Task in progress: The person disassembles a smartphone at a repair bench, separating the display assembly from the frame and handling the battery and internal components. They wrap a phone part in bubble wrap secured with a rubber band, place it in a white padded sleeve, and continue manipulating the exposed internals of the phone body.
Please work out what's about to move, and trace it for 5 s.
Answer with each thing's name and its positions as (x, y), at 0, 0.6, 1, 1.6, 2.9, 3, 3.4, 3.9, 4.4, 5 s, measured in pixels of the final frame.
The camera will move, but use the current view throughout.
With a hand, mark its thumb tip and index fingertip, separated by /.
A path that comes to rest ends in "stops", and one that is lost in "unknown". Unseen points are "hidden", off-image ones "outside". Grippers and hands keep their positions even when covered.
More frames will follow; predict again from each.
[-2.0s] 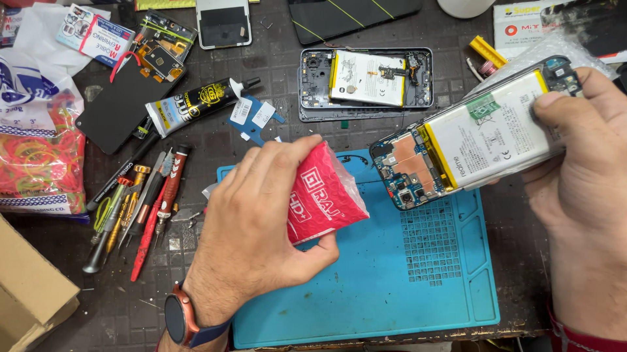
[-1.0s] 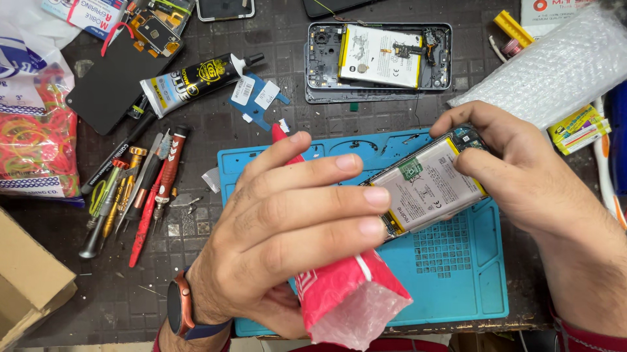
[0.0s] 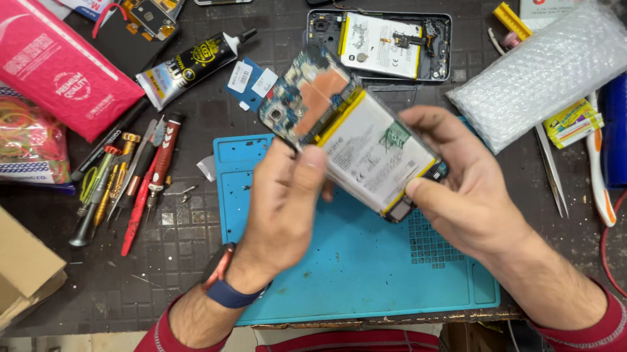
opened smartphone body with circuit board: (353, 132) (373, 174) (379, 183) (383, 189) (365, 184) (360, 193) (350, 215) (357, 206) (304, 189) (309, 194)
white phone battery with yellow edges and green pull tab: (372, 150) (377, 202) (380, 210) (385, 217) (348, 210) (342, 215) (342, 226) (347, 214) hidden hidden
bubble wrap sleeve: (541, 73) (541, 73) (541, 73) (541, 73) (541, 73) (541, 73) (514, 98) (507, 95) stops
left hand: (311, 154)/(314, 120) (357, 173)/(370, 154) (366, 184)/(375, 162) (370, 190)/(377, 166) (343, 164)/(350, 131) (348, 171)/(352, 124) (363, 203)/(368, 160) (358, 241)/(358, 153) (261, 192)/(385, 167) (270, 187)/(388, 175)
right hand: (410, 183)/(402, 120) (415, 167)/(383, 163) (410, 160)/(389, 170) (414, 164)/(396, 175) (548, 78)/(565, 66) (556, 65)/(570, 58) (565, 50)/(568, 53) (578, 52)/(574, 65) (588, 53)/(574, 54) (576, 50)/(568, 49)

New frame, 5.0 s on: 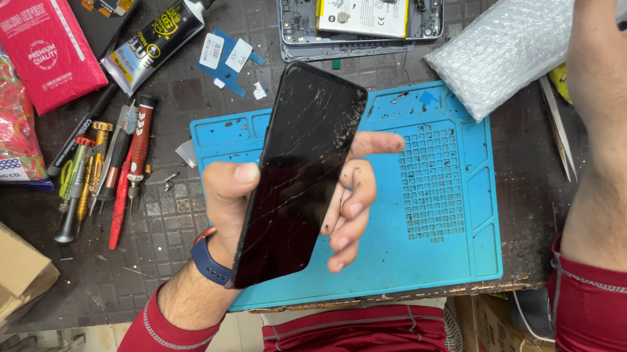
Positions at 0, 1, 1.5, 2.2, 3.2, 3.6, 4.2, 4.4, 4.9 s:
opened smartphone body with circuit board: (297, 174) (321, 158) (344, 172) (332, 170) (322, 168) (311, 145) (322, 160) (325, 162) (328, 164)
white phone battery with yellow edges and green pull tab: hidden (326, 172) (340, 188) (335, 183) (330, 188) (352, 192) (541, 111) (589, 125) (513, 168)
left hand: (250, 169)/(383, 148) (360, 194)/(358, 138) (394, 228)/(380, 127) (368, 217)/(366, 141) (284, 156)/(356, 142) (283, 146)/(353, 134) (252, 130)/(372, 124) (261, 135)/(377, 126) (257, 143)/(379, 128)
right hand: outside (362, 187)/(386, 145) (385, 166)/(378, 142) (376, 189)/(397, 158) (378, 184)/(387, 186) (420, 191)/(435, 206) (510, 71)/(525, 97) (521, 76)/(539, 97) (509, 121)/(534, 139)

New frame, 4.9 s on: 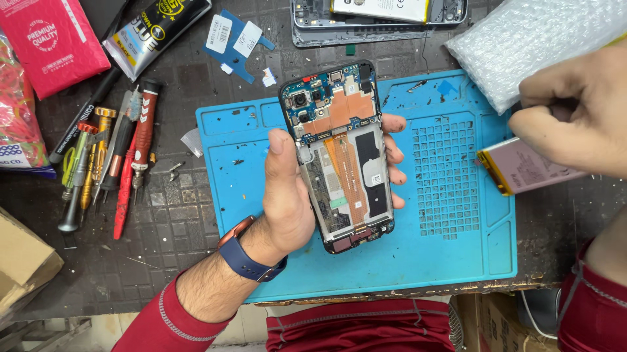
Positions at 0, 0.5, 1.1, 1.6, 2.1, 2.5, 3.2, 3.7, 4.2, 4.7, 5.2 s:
opened smartphone body with circuit board: (337, 156) (342, 152) (361, 151) (361, 160) (353, 153) (409, 123) (446, 142) (410, 211) stops
white phone battery with yellow edges and green pull tab: (529, 164) (519, 132) stops
cracked display panel with green backing: hidden hidden hidden hidden (313, 170) (325, 151) (277, 117) (367, 148) (375, 175) (404, 150) (402, 155)
left hand: (265, 133)/(391, 119) (287, 149)/(358, 100) (363, 195)/(363, 109) (354, 205)/(372, 114) (332, 189)/(371, 116) (329, 142)/(362, 118) (266, 115)/(251, 57) (324, 137)/(331, 95) (347, 149)/(336, 76) (358, 182)/(357, 124) (351, 182)/(352, 125)
right hand: (525, 114)/(550, 133) (487, 102)/(500, 95) (387, 211)/(399, 204) (393, 202)/(396, 214) (419, 190)/(408, 212) (477, 134)/(424, 112) (480, 114)/(443, 135) (424, 155)/(424, 131) (419, 162)/(414, 146) (464, 133)/(470, 114) (459, 142)/(469, 119)

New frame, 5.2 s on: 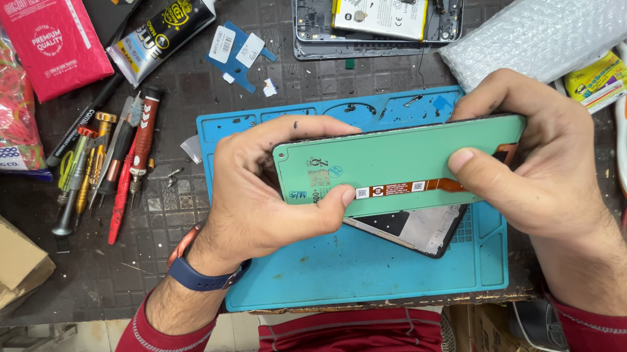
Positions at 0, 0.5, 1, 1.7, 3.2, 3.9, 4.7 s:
opened smartphone body with circuit board: (404, 221) (404, 221) (404, 221) (404, 221) (404, 221) (371, 197) (397, 174)
cracked display panel with green backing: (398, 166) (400, 168) (400, 168) (397, 169) (369, 110) (67, 35) (60, 35)
left hand: (348, 192)/(350, 136) (350, 194)/(350, 140) (350, 196)/(350, 140) (349, 196)/(345, 141) (319, 143)/(328, 87) (100, 56)/(82, 28) (194, 76)/(206, 56)
right hand: (453, 155)/(463, 133) (456, 156)/(463, 134) (455, 155)/(462, 136) (453, 156)/(459, 138) (455, 152)/(420, 105) (368, 246)/(358, 148) (398, 211)/(397, 112)

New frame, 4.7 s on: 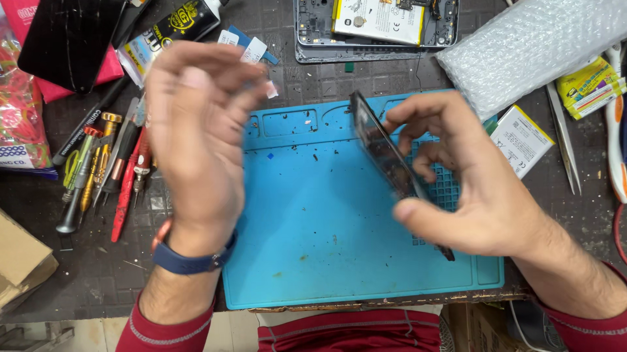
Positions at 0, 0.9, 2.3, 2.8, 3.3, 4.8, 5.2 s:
opened smartphone body with circuit board: (397, 174) (374, 146) (400, 150) (398, 152) (382, 151) (365, 154) (352, 198)
cracked display panel with green backing: (71, 37) (71, 37) (76, 27) (72, 19) (66, 4) (71, 28) (71, 28)
left hand: (200, 78)/(212, 58) (351, 154)/(352, 110) (81, 55)/(62, 8) unknown
right hand: (397, 211)/(396, 115) (446, 138)/(410, 115) (423, 143)/(409, 112) (423, 145)/(410, 113) (419, 152)/(413, 116) (482, 123)/(456, 103) (574, 35)/(590, 30)

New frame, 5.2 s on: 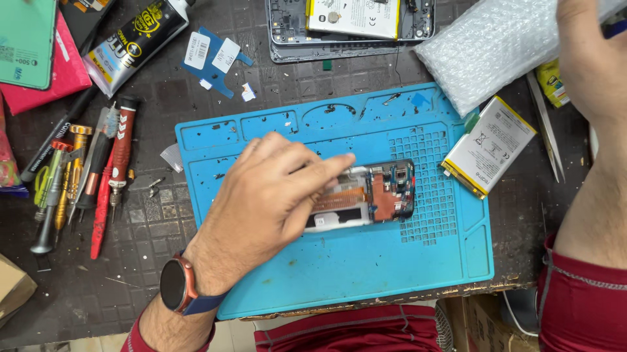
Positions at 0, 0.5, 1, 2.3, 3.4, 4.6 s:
opened smartphone body with circuit board: (338, 198) (338, 209) (339, 219) (343, 228) stops
bubble wrap sleeve: (505, 49) (507, 56) (479, 54) (332, 160) (345, 182) (342, 161)
black plastic phone rim frame: hidden hidden hidden hidden (427, 163) (460, 98)
left hand: (313, 188)/(347, 157) (336, 199)/(350, 177) (341, 199)/(337, 186) (324, 202)/(312, 109) (329, 223)/(330, 132) (318, 220)/(306, 118)
right hand: (551, 21)/(567, 15) (549, 22)/(547, 33) (594, 5)/(550, 18) (416, 142)/(412, 125) (432, 169)/(425, 153) (432, 131)/(434, 103)

